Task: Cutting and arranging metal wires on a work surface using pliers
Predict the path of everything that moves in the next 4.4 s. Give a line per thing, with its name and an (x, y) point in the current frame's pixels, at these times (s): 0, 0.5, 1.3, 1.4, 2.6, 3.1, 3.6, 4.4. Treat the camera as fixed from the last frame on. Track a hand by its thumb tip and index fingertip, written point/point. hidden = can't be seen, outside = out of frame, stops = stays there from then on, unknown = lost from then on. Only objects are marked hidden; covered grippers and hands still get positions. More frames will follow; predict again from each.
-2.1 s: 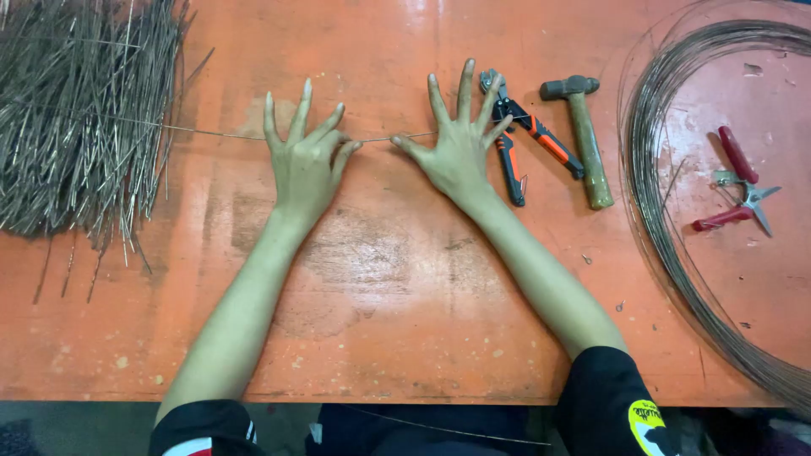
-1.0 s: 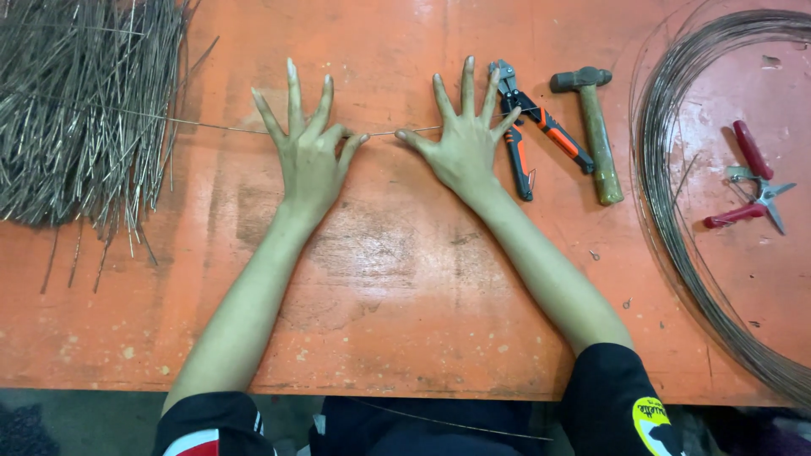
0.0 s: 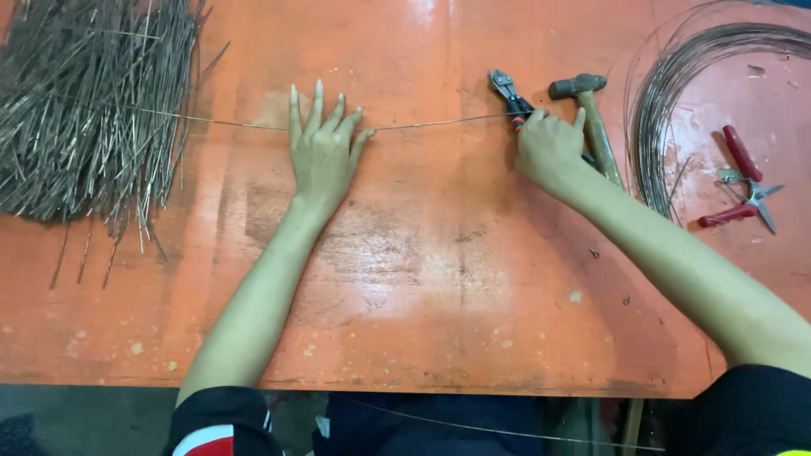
orange and black cutting pliers: (523, 115) (531, 148) (457, 162) (454, 156) (412, 169) (407, 162) (402, 164) (488, 138)
long thin metal wire: (279, 128) (273, 131) (274, 132) (272, 132) (275, 123) (268, 114) (251, 108) (215, 97)
left hand: (372, 126)/(357, 110) (366, 123)/(345, 128) (366, 121)/(346, 128) (365, 121)/(342, 128) (361, 110)/(345, 94) (361, 103)/(349, 103) (346, 101)/(337, 107) (351, 111)/(348, 105)
right hand: (526, 126)/(541, 124) (560, 161)/(566, 166) (500, 195)/(486, 190) (486, 196)/(466, 185) (430, 209)/(413, 202) (421, 200)/(411, 193) (409, 202)/(417, 188) (480, 172)/(506, 135)

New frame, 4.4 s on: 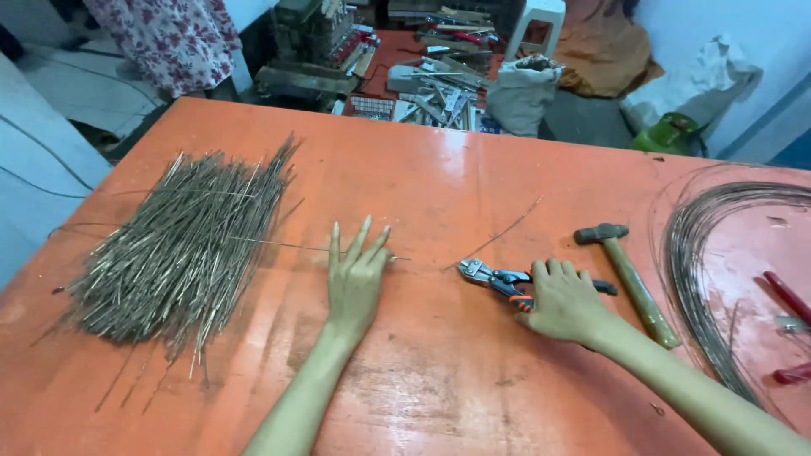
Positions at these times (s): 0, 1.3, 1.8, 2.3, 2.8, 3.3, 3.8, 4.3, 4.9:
long thin metal wire: (285, 244) (300, 247) (275, 243) (198, 277) (242, 326) (369, 277) (350, 307) (357, 304) (352, 289)
left hand: (395, 258)/(393, 253) (401, 277)/(400, 270) (381, 271)/(366, 268) (279, 263)/(272, 270) (424, 282)/(450, 294) (463, 271)/(461, 278) (453, 279)/(447, 284) (460, 297)/(454, 285) (454, 278)/(445, 265)
right hand: (515, 317)/(537, 283) (416, 287)/(416, 284) (405, 287)/(397, 276) (337, 290)/(318, 273) (479, 256)/(467, 254) (623, 258)/(621, 256) (496, 269)/(502, 248) (493, 290)/(509, 295) (511, 272)/(527, 279)

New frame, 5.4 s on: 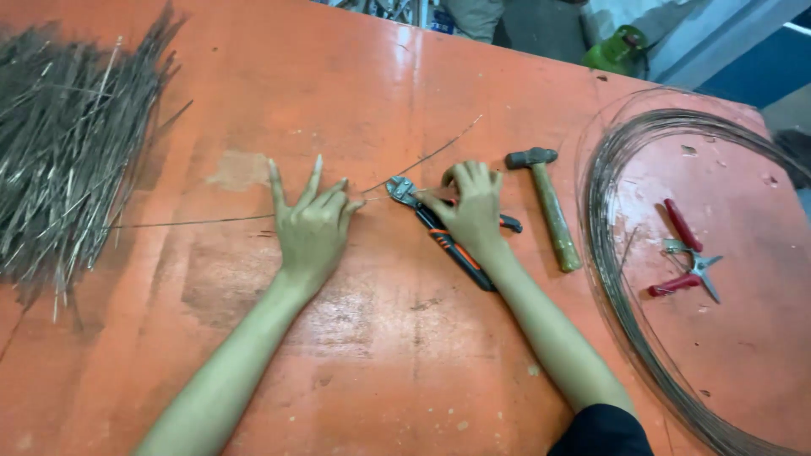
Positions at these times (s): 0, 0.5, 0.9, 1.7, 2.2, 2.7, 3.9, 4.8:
left hand: (366, 199)/(347, 202) (366, 200)/(347, 202) (365, 200)/(349, 200) (369, 202)/(356, 201) (379, 209)/(369, 207) (380, 209)/(373, 206) (377, 203)/(371, 202) (372, 197)/(347, 193)
right hand: (417, 191)/(447, 186) (430, 186)/(440, 198) (455, 164)/(485, 161) (447, 172)/(494, 167) (452, 175)/(477, 159) (464, 168)/(473, 161) (477, 166)/(492, 145) (500, 154)/(498, 134)

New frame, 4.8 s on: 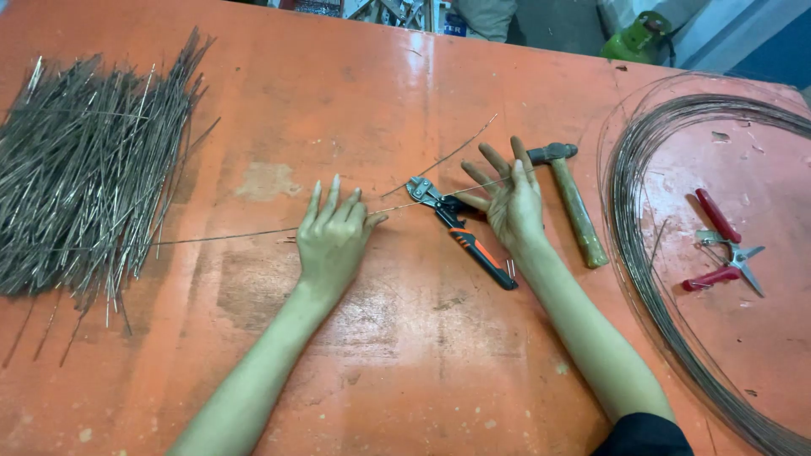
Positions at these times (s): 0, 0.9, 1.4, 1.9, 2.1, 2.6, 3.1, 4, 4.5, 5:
long thin metal wire: (274, 232) (273, 236) (275, 244) (271, 240) (275, 241) (288, 247) (284, 249) (293, 244) stops
left hand: (388, 211)/(363, 208) (375, 208)/(371, 182) (384, 219)/(372, 221) (382, 219)/(368, 217) (383, 221)/(371, 216) (388, 220)/(379, 219) (381, 219)/(381, 211) (388, 216)/(385, 210) (386, 218)/(385, 214) (382, 218)/(385, 207)
right hand: (515, 161)/(513, 140) (420, 204)/(467, 148) (411, 213)/(443, 150) (421, 223)/(426, 189) (426, 208)/(427, 201) (459, 188)/(463, 182) (441, 195)/(453, 144) (432, 193)/(459, 135) (417, 204)/(450, 134) (420, 203)/(448, 135)

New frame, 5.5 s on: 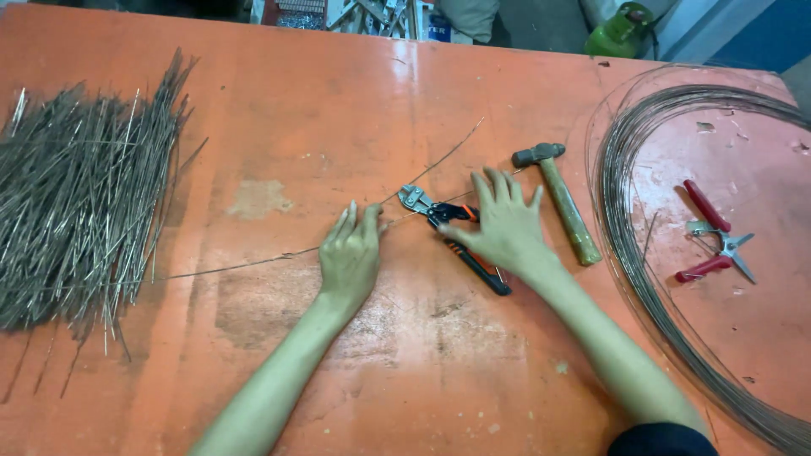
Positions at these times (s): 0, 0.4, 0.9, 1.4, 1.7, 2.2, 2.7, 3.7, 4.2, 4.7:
orange and black cutting pliers: (452, 227) (456, 228) (472, 251) (481, 231) (462, 246) (448, 268) (441, 279) (438, 270) (438, 273) (470, 234)
long thin metal wire: (289, 255) (286, 255) (279, 258) (280, 256) (276, 258) (274, 257) (271, 258) (272, 258) (237, 260) (205, 260)
left hand: (383, 222)/(377, 208) (376, 230)/(377, 213) (375, 223)/(375, 216) (375, 224)/(374, 220) (379, 225)/(373, 225) (379, 224)/(370, 226) (376, 224)/(369, 224) (380, 225)/(377, 222) (375, 223)/(370, 221) (367, 217)/(362, 212)
right hand: (443, 232)/(471, 176) (465, 264)/(474, 202) (507, 268)/(514, 274) (475, 263)/(471, 250) (456, 276)/(458, 267) (453, 294)/(449, 291) (442, 307)/(438, 306) (433, 309)/(435, 310) (436, 308)/(442, 302) (465, 267)/(488, 224)

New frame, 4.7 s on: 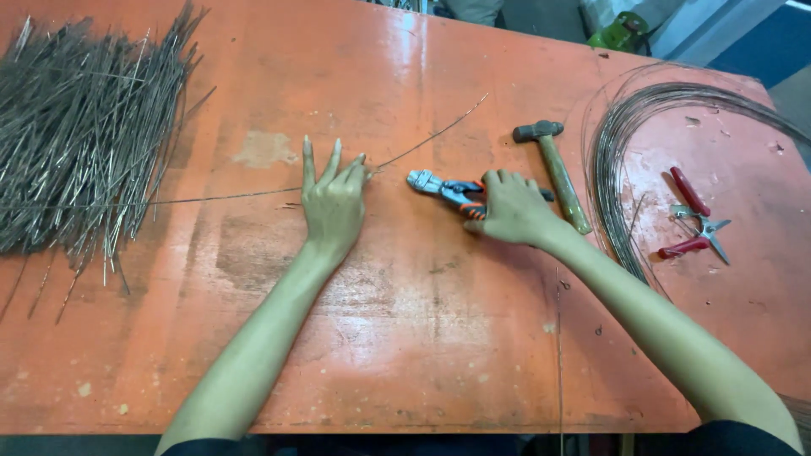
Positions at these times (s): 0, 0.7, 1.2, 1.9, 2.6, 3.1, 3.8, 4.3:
orange and black cutting pliers: (469, 198) (462, 178) stops
long thin metal wire: (209, 198) (247, 195) (310, 209) (275, 204) (268, 206) (257, 202) (202, 170) (185, 219)
short metal wire piece: (560, 367) (560, 367) (558, 368) (505, 234) (470, 145) stops
left hand: (371, 171)/(366, 166) (432, 201)/(431, 194) (452, 224)/(453, 214) (448, 230)/(447, 225) (444, 211)/(446, 213) (433, 218)/(433, 203) (353, 188)/(357, 187) (314, 197)/(319, 205)
right hand: (463, 227)/(486, 189) (462, 188)/(471, 152) (553, 281)/(575, 284) (456, 174)/(450, 156) (462, 213)/(454, 199) (461, 226)/(459, 229) (410, 199)/(389, 185) (387, 197)/(364, 191)

